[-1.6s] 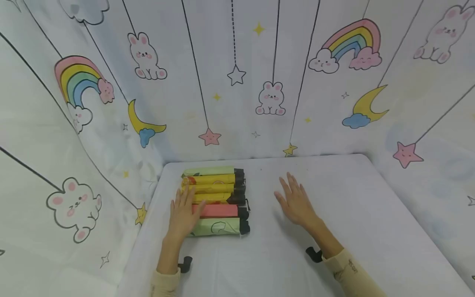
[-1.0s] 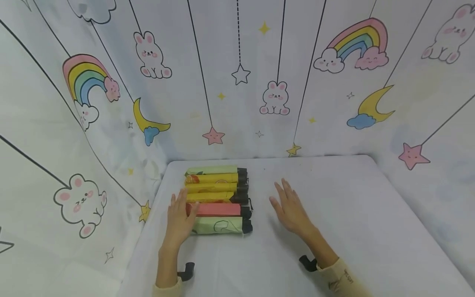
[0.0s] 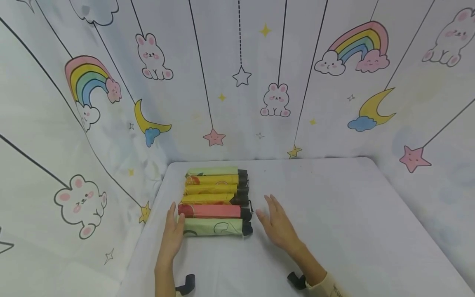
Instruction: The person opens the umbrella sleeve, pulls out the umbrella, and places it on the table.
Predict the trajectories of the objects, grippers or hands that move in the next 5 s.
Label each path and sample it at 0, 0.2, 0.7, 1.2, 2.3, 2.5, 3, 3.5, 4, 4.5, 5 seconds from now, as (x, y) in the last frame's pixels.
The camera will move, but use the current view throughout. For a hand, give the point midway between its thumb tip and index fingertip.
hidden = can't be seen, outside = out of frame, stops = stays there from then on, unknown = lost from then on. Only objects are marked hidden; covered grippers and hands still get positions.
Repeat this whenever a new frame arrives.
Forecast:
left hand: (178, 209) (176, 211) (174, 214) (175, 215) (173, 219) stops
right hand: (263, 204) (260, 207) (257, 218) (251, 226) (249, 226) (248, 225) (248, 222) (249, 222) (255, 222) (260, 221) (263, 222)

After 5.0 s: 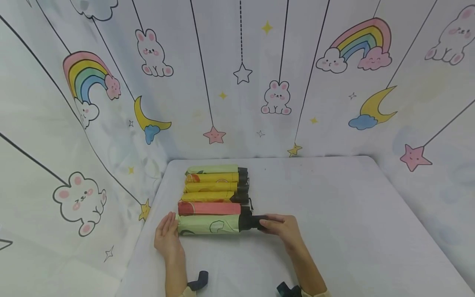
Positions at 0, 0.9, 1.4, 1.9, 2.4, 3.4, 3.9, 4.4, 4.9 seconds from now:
green and black folded umbrella: (250, 222) (254, 222) (256, 223) (259, 224) (262, 225) (268, 225) (272, 224) (273, 225) (276, 226)
right hand: (264, 220) (270, 221) (275, 222) (280, 222) (286, 223) (299, 224) (304, 224) (308, 225) (312, 226)

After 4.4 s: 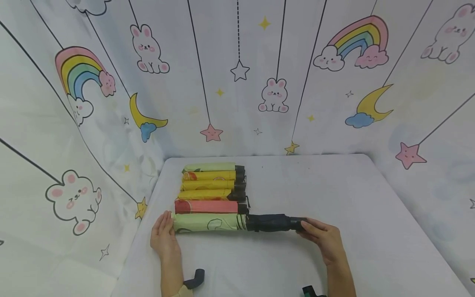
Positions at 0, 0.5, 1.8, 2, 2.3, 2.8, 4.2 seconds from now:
green and black folded umbrella: (270, 223) (273, 224) (281, 224) (284, 224) (287, 224) (288, 226) (289, 230)
right hand: (304, 223) (309, 224) (322, 225) (325, 225) (327, 226) (328, 227) (327, 230)

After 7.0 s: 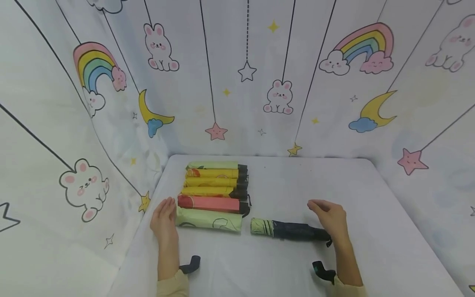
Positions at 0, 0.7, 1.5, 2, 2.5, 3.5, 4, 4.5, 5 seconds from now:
left hand: (169, 201) (175, 193) stops
right hand: (312, 202) (281, 198) (255, 200) (249, 201) (246, 205) (244, 208) (243, 203) stops

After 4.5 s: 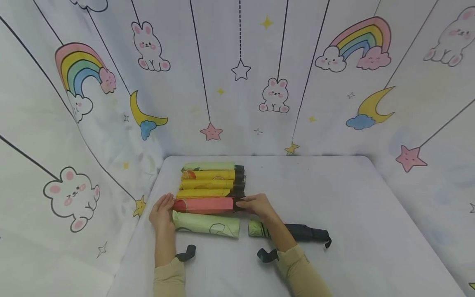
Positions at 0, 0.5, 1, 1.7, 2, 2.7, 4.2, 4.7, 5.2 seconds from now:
pink and black folded umbrella: (237, 204) (237, 203) (238, 202) (239, 202) (239, 202) (241, 201) (247, 203) (250, 203) (253, 204)
right hand: (239, 204) (239, 202) (240, 201) (243, 200) (244, 200) (249, 199) (262, 199) (268, 200) (273, 202)

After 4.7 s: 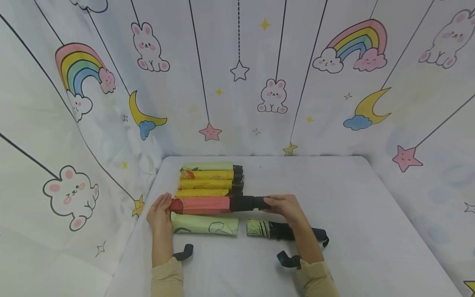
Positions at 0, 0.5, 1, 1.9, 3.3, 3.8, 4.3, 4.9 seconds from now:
pink and black folded umbrella: (249, 203) (251, 204) (254, 204) (257, 205) (263, 204) (265, 205) (268, 206) (271, 207)
right hand: (266, 200) (271, 201) (276, 202) (280, 203) (293, 203) (297, 204) (301, 206) (308, 208)

